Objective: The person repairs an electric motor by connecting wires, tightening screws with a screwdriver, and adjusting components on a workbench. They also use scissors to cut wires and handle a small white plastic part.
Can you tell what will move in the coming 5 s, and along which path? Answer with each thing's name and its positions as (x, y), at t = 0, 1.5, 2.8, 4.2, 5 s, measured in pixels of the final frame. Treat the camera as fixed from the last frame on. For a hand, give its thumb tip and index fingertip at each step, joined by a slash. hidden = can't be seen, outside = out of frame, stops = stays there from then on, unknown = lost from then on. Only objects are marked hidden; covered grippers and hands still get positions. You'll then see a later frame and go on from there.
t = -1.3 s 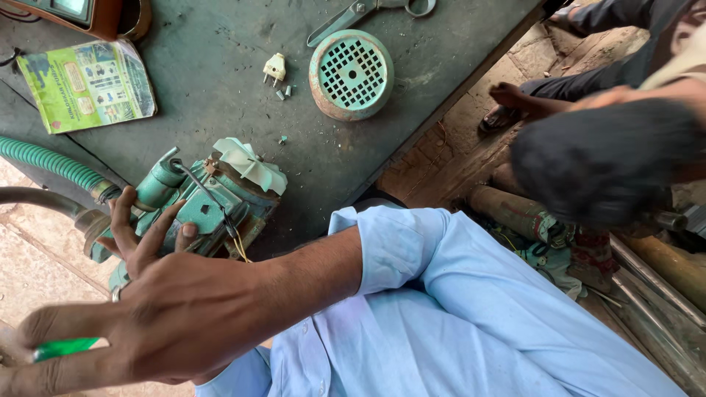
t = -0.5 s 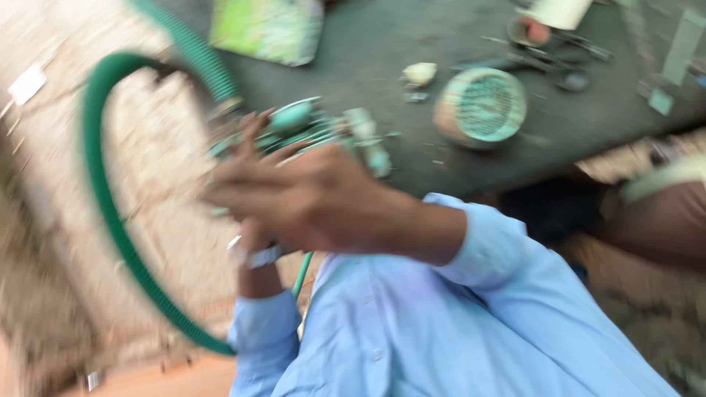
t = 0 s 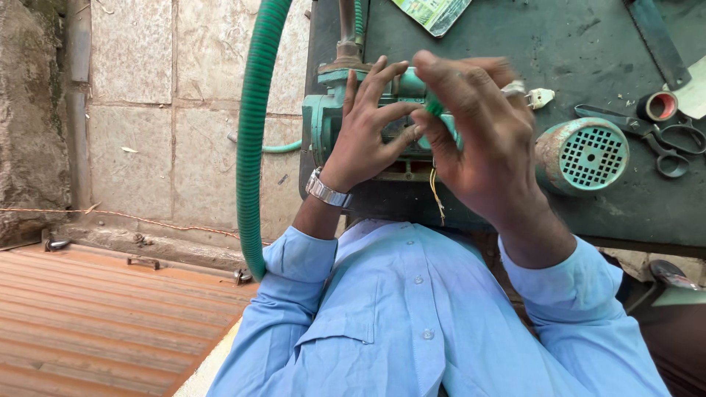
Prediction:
green-handled screwdriver: (434, 106) (463, 60) (461, 72) (470, 70) (484, 60)
left hand: (421, 133)/(420, 112) (412, 132)/(430, 103) (403, 117)/(420, 102) (402, 107)/(414, 78) (387, 92)/(391, 56)
right hand: (420, 117)/(432, 76) (446, 73)/(470, 23) (464, 79)/(463, 26) (491, 58)/(487, 31) (493, 41)/(485, 19)

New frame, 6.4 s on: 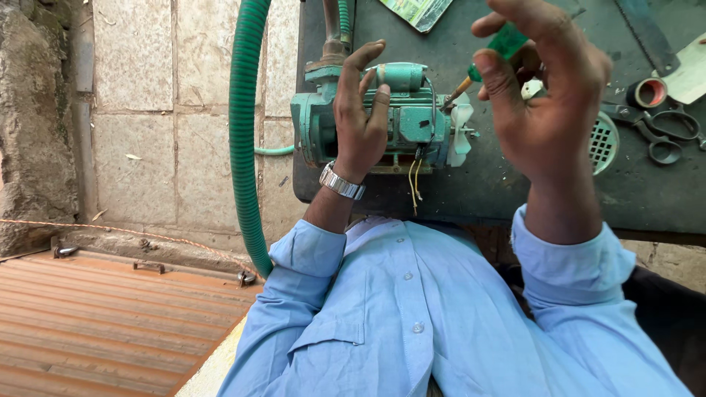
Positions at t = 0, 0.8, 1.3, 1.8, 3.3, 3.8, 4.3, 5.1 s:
green-handled screwdriver: (483, 66) (484, 114) (480, 110) (477, 155) (445, 76) (465, 44) (468, 95) (435, 83)
teal electric pump motor: (381, 121) (380, 115) (380, 113) (360, 133) (345, 49) (347, 47) (347, 55) (358, 40)
green ribbed hose: (242, 132) hidden hidden (188, 179) (129, 47) (142, 79) (224, 136) (230, 131)
right hand: (498, 44)/(500, 13) (461, 98)/(467, 100) (454, 100)/(457, 92) (481, 107)/(453, 130) (456, 47)/(434, 77) (446, 37)/(451, 47) (473, 73)/(496, 24) (432, 125)/(428, 110)

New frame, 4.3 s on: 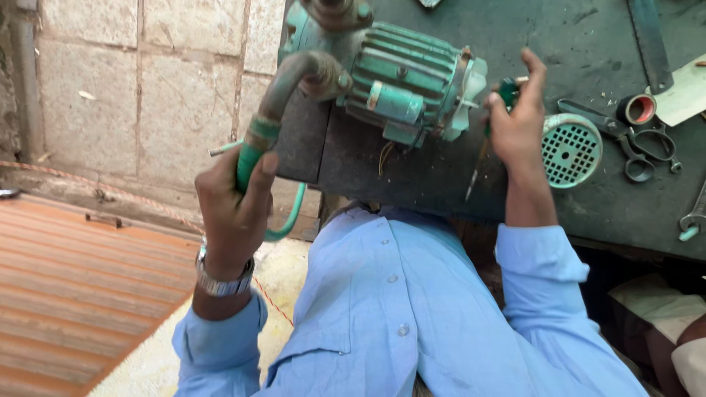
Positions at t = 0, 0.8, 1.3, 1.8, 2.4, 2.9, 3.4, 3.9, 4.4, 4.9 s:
green-handled screwdriver: (491, 127) (469, 120) (494, 103) (525, 109) stops
teal electric pump motor: (386, 79) (404, 68) stops
white electrical plug: (539, 110) (539, 110) (539, 110) (532, 81) (504, 163) (512, 157) (563, 184) (608, 181) (605, 174) (518, 172)
green ribbed hose: (249, 176) (203, 215) stops
left hand: (278, 152)/(267, 167) (387, 150)/(376, 141) (383, 159)/(385, 160) (382, 176)/(383, 187) (389, 182)/(388, 196) (387, 190)/(369, 199) (495, 172)/(495, 155) (533, 165)/(529, 161) (525, 168)/(540, 153) (464, 163)/(464, 162)
right hand: (494, 99)/(529, 55) (449, 152)/(449, 138) (463, 140)/(464, 133) (517, 82)/(517, 64) (461, 160)/(475, 137) (472, 159)/(484, 135) (496, 189)/(515, 163) (681, 202)/(688, 192) outside (635, 154)/(650, 138)

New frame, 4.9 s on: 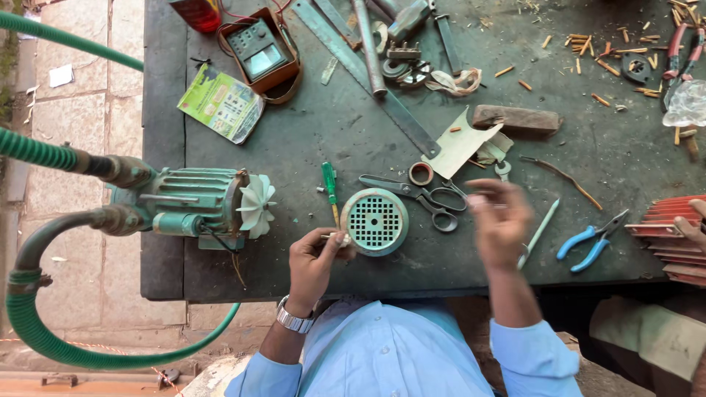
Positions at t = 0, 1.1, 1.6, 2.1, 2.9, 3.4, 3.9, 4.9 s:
green-handled screwdriver: (332, 193) (367, 221) (433, 216) (404, 254) (431, 250) (434, 320) (424, 310) (403, 306)
white electrical plug: (343, 239) (287, 243) (287, 263) (344, 274) (328, 264) (342, 255) (341, 258) (352, 256)
left hand: (339, 235)/(345, 233) (289, 252)/(290, 228) (295, 275)/(290, 247) (342, 269)/(347, 267) (316, 261)/(325, 260) (328, 252)/(344, 252) (327, 253)/(343, 255) (341, 254)/(343, 263)
right hand: (474, 197)/(478, 181) (362, 219)/(377, 191) (427, 217)/(442, 200) (403, 260)/(408, 237) (408, 242)/(414, 232) (450, 340)/(455, 308) (436, 315)/(444, 301) (387, 310)/(423, 296)

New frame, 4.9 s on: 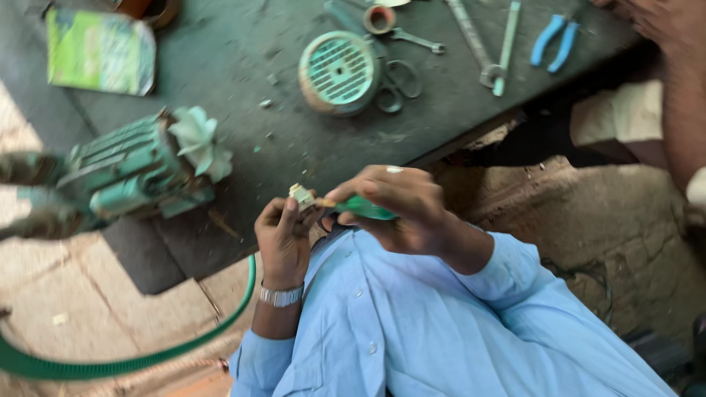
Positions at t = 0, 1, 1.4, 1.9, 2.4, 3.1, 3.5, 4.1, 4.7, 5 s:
green-handled screwdriver: (353, 206) (337, 182) (343, 183) (349, 180) (348, 192) (357, 192) (335, 210) (331, 198) (322, 196) (305, 198)
white electrical plug: (301, 197) hidden hidden (297, 181) (302, 184) (313, 179) (304, 188) (297, 188) (294, 184) (293, 181)
left hand: (289, 201)/(297, 209) (278, 189)/(291, 181) (281, 190)/(292, 179) (292, 190)/(302, 182) (293, 190)/(302, 191) (300, 185)/(313, 182) (296, 196)/(304, 196) (285, 192)/(295, 193) (283, 186)/(293, 185) (281, 188)/(295, 184)
right hand: (343, 222)/(360, 179) (344, 192)/(329, 168) (332, 206)/(324, 177) (345, 195)/(335, 166) (343, 209)/(333, 179) (353, 216)/(340, 186) (344, 214)/(317, 198) (325, 221)/(316, 193) (319, 212)/(308, 187) (309, 222)/(296, 190)

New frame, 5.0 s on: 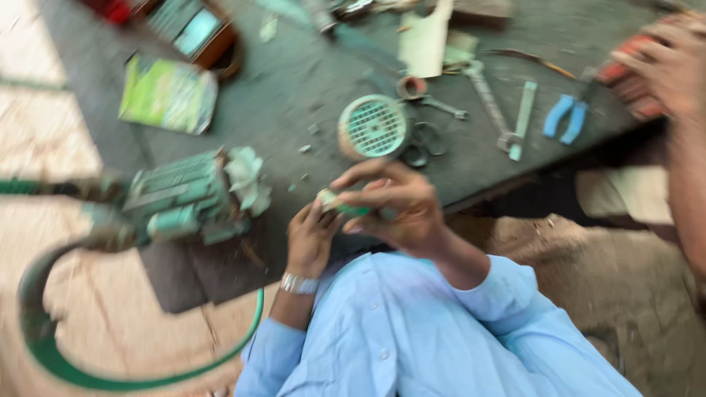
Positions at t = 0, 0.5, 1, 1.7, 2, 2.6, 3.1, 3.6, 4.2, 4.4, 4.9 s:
green-handled screwdriver: (353, 208) (330, 201) (329, 195) (346, 198) (349, 192) (324, 224) (315, 215) (350, 166) (327, 168) (322, 171) (318, 188)
white electrical plug: (327, 200) (324, 204) (326, 199) hidden hidden hidden (314, 187) (320, 188) stops
left hand: (315, 205)/(328, 202) (312, 203)/(324, 206) (316, 196)/(327, 200) (308, 194)/(319, 189) (304, 194)/(317, 193) (313, 197)/(318, 194) (312, 184)/(318, 193) (313, 185)/(320, 188) (317, 187)/(323, 186) stops
right hand: (353, 231)/(347, 201) (344, 210)/(333, 187) (334, 194)/(328, 173) (345, 210)/(340, 186) (347, 205)/(340, 181) (342, 216)/(313, 198) (314, 211)/(307, 200) (333, 178)/(327, 160) (322, 181)/(330, 142) (317, 182)/(320, 157) (315, 195)/(304, 168)

